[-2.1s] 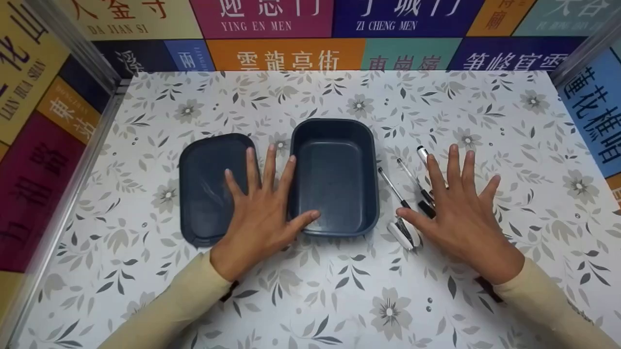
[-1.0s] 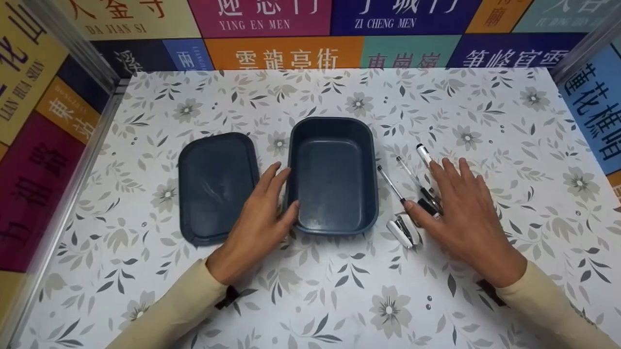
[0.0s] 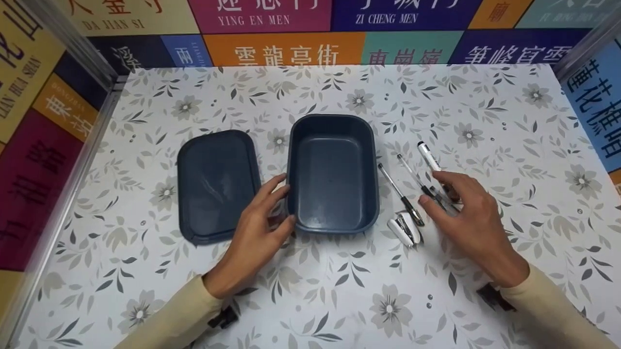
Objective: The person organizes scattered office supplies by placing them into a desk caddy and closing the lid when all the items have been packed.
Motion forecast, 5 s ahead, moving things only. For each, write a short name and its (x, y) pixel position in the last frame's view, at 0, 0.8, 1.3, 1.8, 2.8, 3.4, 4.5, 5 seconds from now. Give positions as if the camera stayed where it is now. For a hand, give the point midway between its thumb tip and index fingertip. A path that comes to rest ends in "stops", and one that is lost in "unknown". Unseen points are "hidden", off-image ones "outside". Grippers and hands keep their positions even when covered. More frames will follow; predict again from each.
small white stapler: (405, 229) (405, 229) (405, 229) (403, 227) (405, 228) (407, 213) (389, 177) (373, 167)
right hand: (432, 183) (425, 191) (414, 211) (410, 218) (411, 224) (412, 210) (397, 174) (380, 163)

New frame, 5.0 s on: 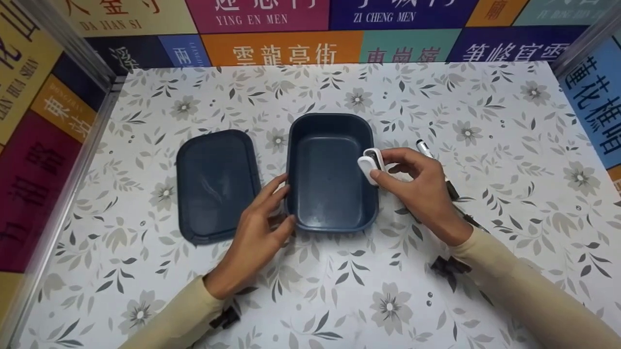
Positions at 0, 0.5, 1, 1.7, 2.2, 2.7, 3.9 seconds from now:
small white stapler: (372, 166) (359, 155) (349, 146) (338, 142) (332, 143) (324, 145) (314, 173)
right hand: (379, 161) (367, 151) (358, 140) (346, 138) (339, 140) (331, 142) (335, 136)

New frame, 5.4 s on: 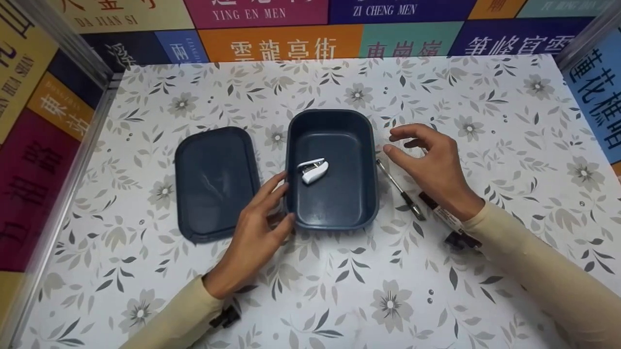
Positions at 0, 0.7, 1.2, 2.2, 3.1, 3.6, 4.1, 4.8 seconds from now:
white marker with black cap: (435, 163) (435, 163) (435, 163) (435, 163) (438, 165) (437, 165) (442, 163) (447, 155)
right hand: (392, 137) (419, 137) (430, 137) (443, 145) (438, 155) (440, 158) (443, 157) (449, 147)

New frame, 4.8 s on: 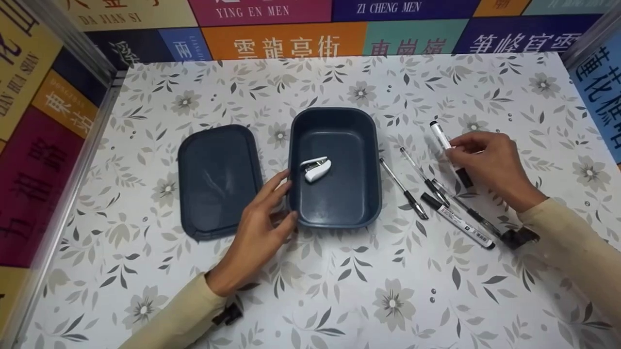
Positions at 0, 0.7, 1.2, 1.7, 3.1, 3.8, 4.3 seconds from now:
white marker with black cap: (451, 154) (439, 148) (422, 144) (402, 143) (351, 140) (339, 141) (332, 144)
right hand: (453, 145) (441, 139) (425, 135) (405, 134) (354, 132) (341, 132) (335, 135)

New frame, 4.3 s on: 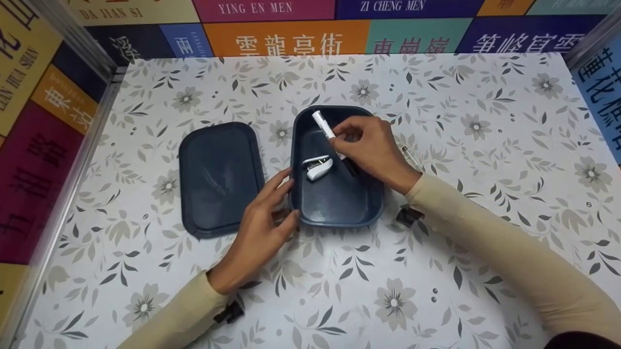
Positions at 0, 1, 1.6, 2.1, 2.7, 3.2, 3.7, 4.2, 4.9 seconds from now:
white marker with black cap: (335, 142) (346, 154) stops
right hand: (338, 134) (360, 125) (382, 127) (402, 135) (423, 146) (435, 160) (438, 174) (437, 173) (429, 169)

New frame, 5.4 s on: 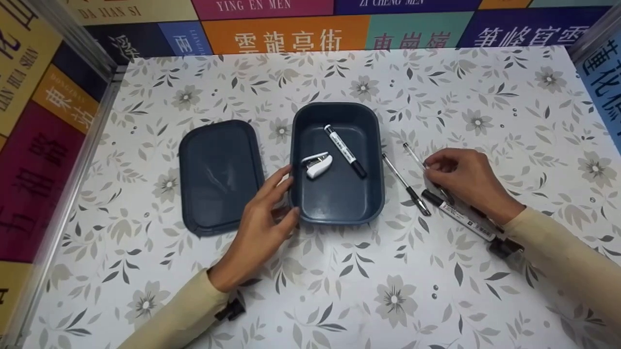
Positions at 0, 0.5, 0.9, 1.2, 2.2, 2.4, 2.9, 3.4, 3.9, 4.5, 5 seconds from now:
clear pen with black grip: (425, 168) (426, 169) (429, 165) (432, 158) (416, 154) (407, 154) (390, 151) (370, 145) (355, 139) (336, 141) (331, 161)
right hand: (430, 165) (430, 167) (433, 163) (436, 154) (418, 146) (410, 145) (393, 142) (374, 138) (357, 134) (341, 136) (340, 137)

